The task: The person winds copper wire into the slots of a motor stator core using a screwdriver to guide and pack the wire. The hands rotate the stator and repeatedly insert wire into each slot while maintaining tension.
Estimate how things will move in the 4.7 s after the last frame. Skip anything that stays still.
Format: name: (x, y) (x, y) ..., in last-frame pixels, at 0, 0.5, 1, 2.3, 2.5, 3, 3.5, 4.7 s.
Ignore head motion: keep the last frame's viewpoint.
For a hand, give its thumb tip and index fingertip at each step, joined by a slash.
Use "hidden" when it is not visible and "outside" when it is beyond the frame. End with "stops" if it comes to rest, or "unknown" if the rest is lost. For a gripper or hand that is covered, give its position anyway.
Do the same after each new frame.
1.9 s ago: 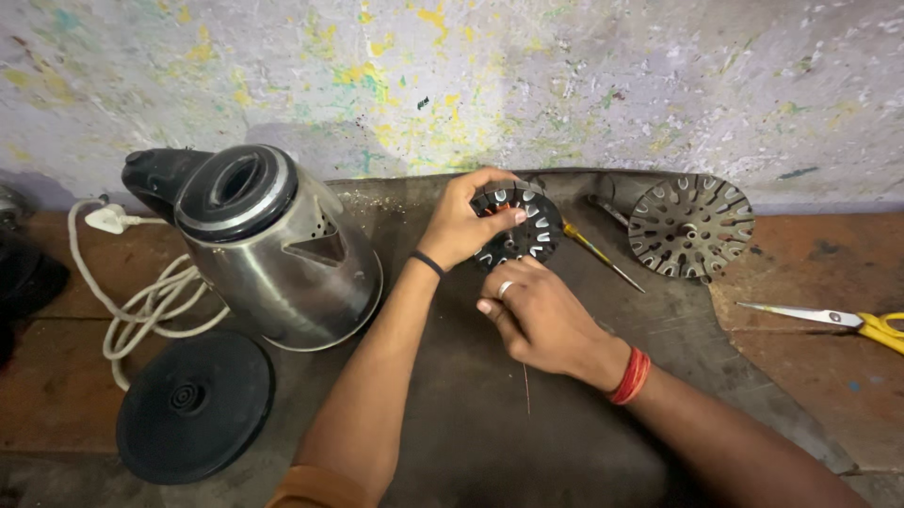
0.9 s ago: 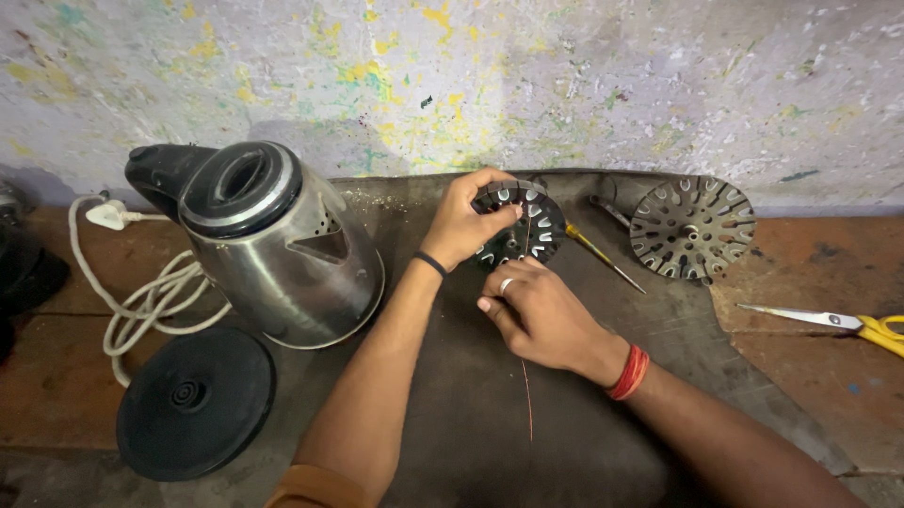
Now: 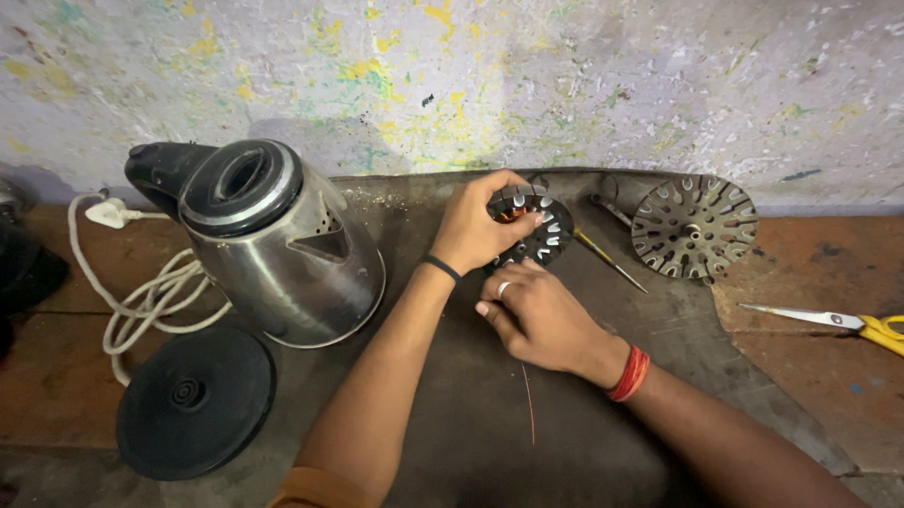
black slotted motor stator: (527, 227) (517, 221) (512, 224) (525, 227) (537, 234) (540, 235) stops
thin copper wire: (528, 388) (521, 382) (509, 283) (545, 285) (554, 280) (551, 291) (563, 277) (544, 326)
left hand: (539, 219)/(528, 194) (520, 207)/(519, 174) (517, 204)/(513, 174) (529, 230)/(539, 194) (538, 238)/(546, 204) (550, 240)/(555, 200) (552, 239)/(567, 194) (552, 244)/(573, 211)
right hand: (484, 311)/(492, 307) (485, 309)/(492, 302) (468, 367)/(471, 357) (556, 229)/(558, 219) (569, 211)/(578, 201) (571, 202)/(574, 206) (586, 197)/(580, 207) (577, 210)/(569, 211)

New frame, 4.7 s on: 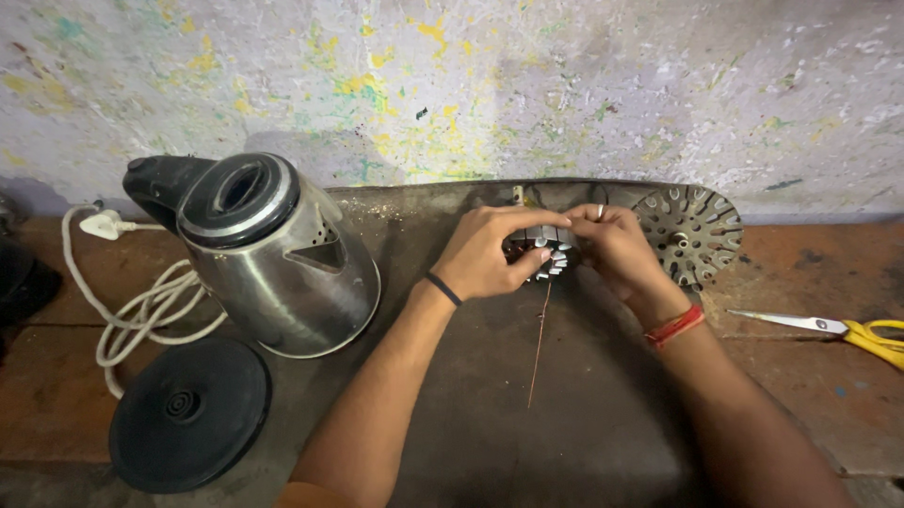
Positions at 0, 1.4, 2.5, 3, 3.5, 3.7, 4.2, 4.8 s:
black slotted motor stator: (540, 250) (507, 235) (499, 232) stops
thin copper wire: (540, 336) (532, 375) (504, 377) (491, 356) (477, 358) (485, 359) (505, 360) (526, 361)
left hand: (545, 255)/(565, 223) (503, 213)/(504, 207) (495, 210)/(486, 183) (505, 218)/(494, 189) (504, 216)/(503, 186) (504, 215)/(502, 185) (503, 210)/(497, 186) (508, 207)/(498, 186)
right hand: (571, 221)/(562, 223) (522, 316)/(519, 318) (490, 313)/(493, 307) (482, 318)/(488, 317) (469, 338)/(474, 334) (463, 358)/(467, 348) (547, 317)/(547, 256) (532, 245)/(537, 263)

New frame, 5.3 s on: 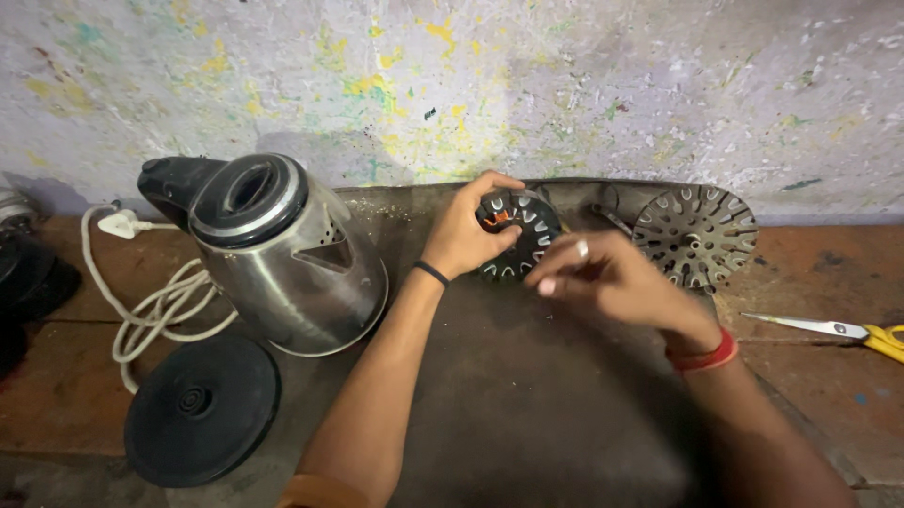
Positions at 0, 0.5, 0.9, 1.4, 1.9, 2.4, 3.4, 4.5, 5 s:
black slotted motor stator: (517, 234) (537, 242) (539, 243) (543, 246) (543, 248) (525, 238) (507, 231) stops
thin copper wire: (540, 339) (548, 318) (561, 312) (554, 314) (563, 337) (535, 333) (544, 348) (556, 346) (559, 383)
left hand: (520, 231)/(522, 187) (538, 241)/(550, 206) (556, 252)/(552, 214) (541, 249)/(566, 192) (539, 247)/(565, 215) (520, 219)/(516, 203) (493, 191)/(498, 206) (495, 197)/(499, 212) (497, 197)/(501, 204)
right hand: (543, 290)/(531, 283) (579, 211)/(575, 205) (583, 205)/(581, 198) (575, 210)/(590, 209) (573, 216)/(556, 211) (580, 205)/(580, 206) (519, 280)/(514, 286) (536, 260)/(536, 260) (521, 301)/(515, 300)

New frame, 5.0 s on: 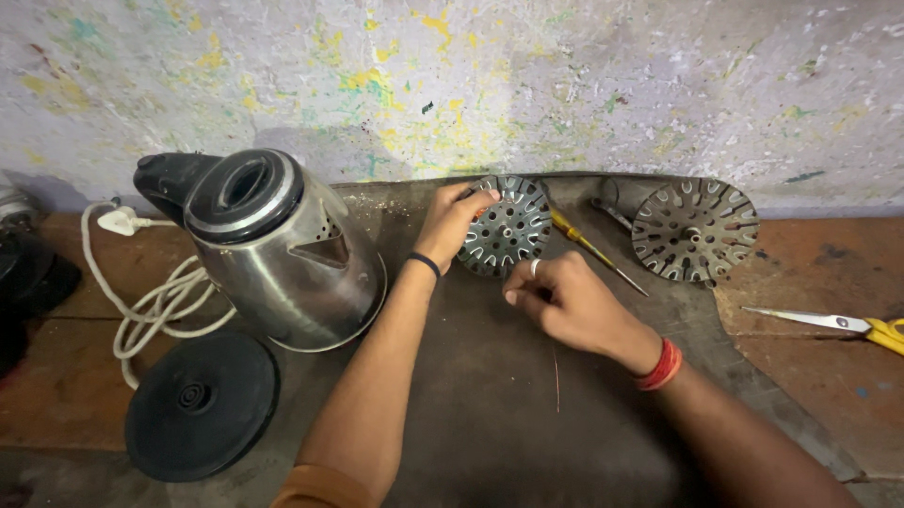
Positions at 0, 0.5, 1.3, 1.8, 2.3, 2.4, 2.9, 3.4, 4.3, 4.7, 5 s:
black slotted motor stator: (504, 226) (500, 228) (501, 226) (506, 229) (514, 232) (516, 234) (518, 236) (533, 245) (533, 244) (528, 241) (524, 238)
thin copper wire: (557, 378) (558, 386) (538, 373) (521, 358) (551, 395) (551, 395) (531, 240) (549, 291) (552, 300) (548, 310) (532, 325)
left hand: (494, 194)/(498, 201) (501, 198)/(495, 181) (503, 203)/(493, 188) (507, 212)/(500, 187) (525, 227)/(514, 199) (525, 233)/(516, 200) (526, 245)/(530, 207) (534, 240)/(540, 210) (537, 240)/(542, 218) (533, 231)/(531, 212) (526, 217)/(523, 204)
right hand: (518, 297)/(512, 296) (509, 310)/(507, 311) (498, 306)/(503, 302) (514, 273)/(523, 287) (500, 298)/(498, 297) (508, 314)/(496, 311) (542, 249)/(534, 244) (557, 221)/(553, 212) (563, 206)/(564, 217) (570, 205)/(567, 221) (581, 207)/(575, 219)

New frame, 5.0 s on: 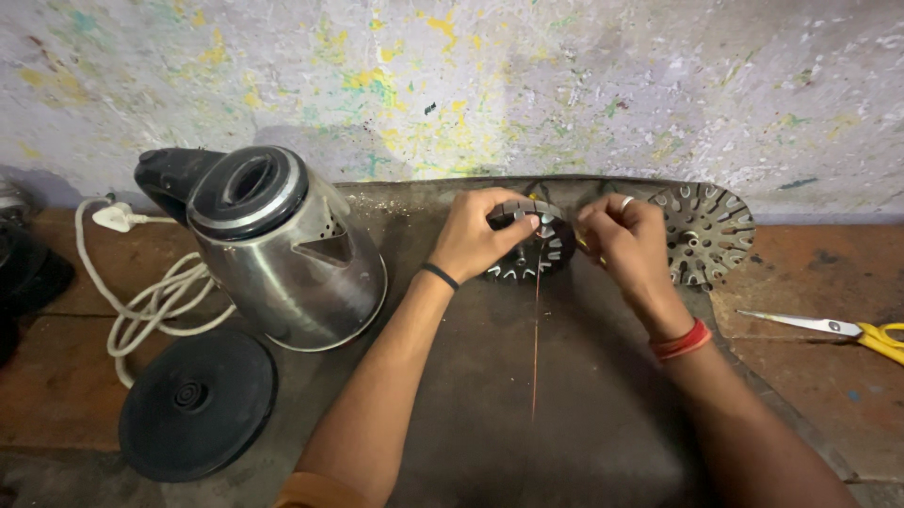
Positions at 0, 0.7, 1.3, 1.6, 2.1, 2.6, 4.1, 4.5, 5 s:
black slotted motor stator: (530, 240) (511, 231) (513, 228) (509, 232) (511, 230) (511, 234) (519, 232) (524, 237) (540, 245)
thin copper wire: (537, 327) (528, 366) (522, 381) (511, 362) (501, 376) (500, 302) (611, 384) (595, 349) (577, 308)
left hand: (533, 220)/(529, 207) (503, 208)/(505, 207) (514, 203)/(505, 183) (513, 208)/(502, 186) (509, 203)/(504, 184) (514, 210)/(502, 189) (532, 226)/(513, 193) (531, 240)/(529, 201) (544, 248)/(546, 214)
right hand: (588, 210)/(581, 222) (531, 290)/(528, 293) (515, 317)/(511, 310) (505, 309)/(513, 309) (487, 329)/(490, 324) (475, 396)/(469, 386) (532, 275)/(525, 267) (567, 243)/(558, 238) (593, 204)/(590, 201)

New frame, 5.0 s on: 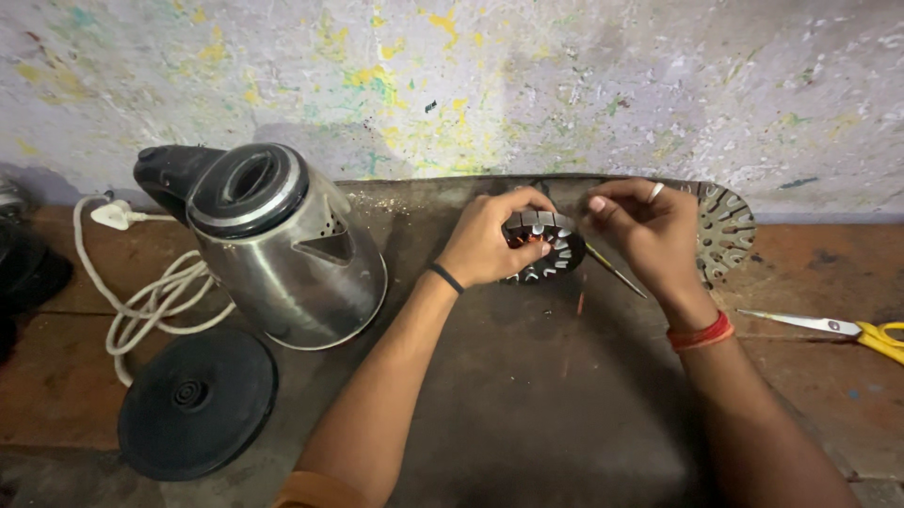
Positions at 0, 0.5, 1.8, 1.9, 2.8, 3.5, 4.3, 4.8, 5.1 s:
black slotted motor stator: (542, 244) (545, 246) (545, 245) (538, 242) (516, 231) stops
thin copper wire: (579, 308) (577, 314) (566, 319) (557, 326) (552, 362) (555, 362) (566, 359) (552, 372) (551, 376)
left hand: (546, 247)/(549, 213) (562, 256)/(551, 218) (553, 236)/(547, 216) (546, 225)/(539, 211) (502, 208)/(511, 175) (509, 197)/(506, 212) (514, 203)/(512, 189) stops
right hand: (595, 203)/(593, 200) (591, 202)/(587, 198) (586, 199)/(588, 216) (583, 202)/(588, 228) (539, 272)/(536, 272) (560, 264)/(544, 257) (552, 279)/(548, 286) (535, 292)/(546, 297) (532, 301)/(539, 303)

